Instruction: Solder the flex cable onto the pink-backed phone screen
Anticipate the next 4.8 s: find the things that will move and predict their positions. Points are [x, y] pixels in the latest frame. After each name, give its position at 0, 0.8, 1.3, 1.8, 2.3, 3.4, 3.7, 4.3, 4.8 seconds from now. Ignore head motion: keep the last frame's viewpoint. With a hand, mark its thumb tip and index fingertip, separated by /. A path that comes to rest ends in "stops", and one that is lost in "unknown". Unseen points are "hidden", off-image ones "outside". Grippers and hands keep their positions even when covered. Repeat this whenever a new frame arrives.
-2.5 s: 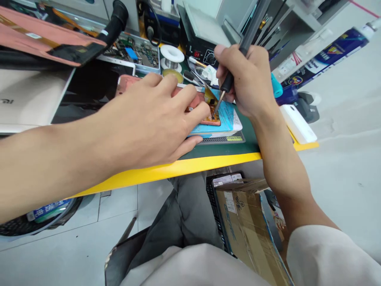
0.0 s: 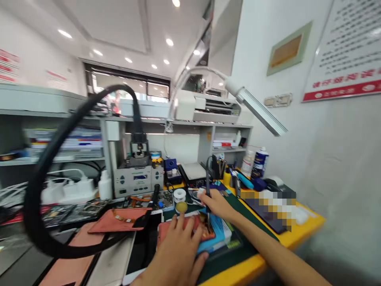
black soldering iron: [208, 189] [208, 190] [209, 189] [208, 189] [213, 186] [183, 158] [176, 159] [178, 161] [180, 173]
right hand: [198, 194]/[203, 205] [197, 195]/[202, 205] [198, 194]/[204, 205] [198, 194]/[204, 204] [199, 186]/[208, 197] [176, 157]/[179, 157] [171, 158]/[174, 158] [172, 159]/[175, 162] [176, 176]/[182, 179]

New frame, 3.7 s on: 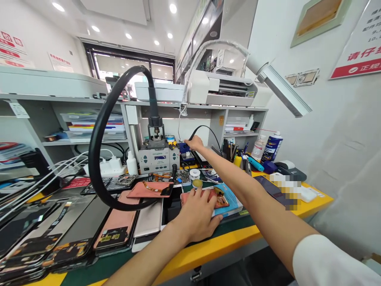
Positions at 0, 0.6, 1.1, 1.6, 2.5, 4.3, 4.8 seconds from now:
black soldering iron: [189, 142] [192, 144] [195, 155] stops
pink-backed phone screen with flex cable: [204, 199] [204, 199] [204, 199] [206, 200] [201, 173] [186, 179] [187, 181]
left hand: [224, 217]/[216, 201] [223, 216]/[216, 201] [221, 213]/[215, 198] [221, 212]/[212, 188] [209, 188]/[199, 159] [191, 167]/[197, 166] [193, 167]/[198, 168]
right hand: [185, 141]/[188, 141] [186, 141]/[189, 145] [192, 156]/[197, 159] [209, 164]/[210, 169] [211, 172]/[212, 175] [200, 195]/[201, 196] [198, 193]/[199, 197]

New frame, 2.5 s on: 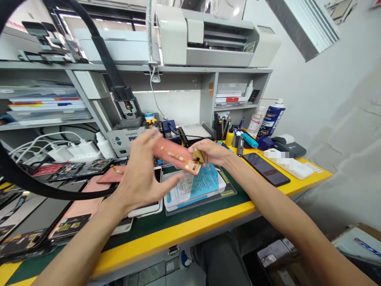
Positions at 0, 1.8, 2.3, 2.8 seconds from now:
pink-backed phone screen with flex cable: [175, 154] [154, 162] [156, 164] [157, 165]
left hand: [178, 172]/[163, 137] [151, 148]/[167, 147] [153, 148]/[167, 149] [154, 150]/[169, 152]
right hand: [188, 152]/[190, 155] [163, 181]/[172, 181] [162, 178]/[170, 181] [158, 183]/[169, 184]

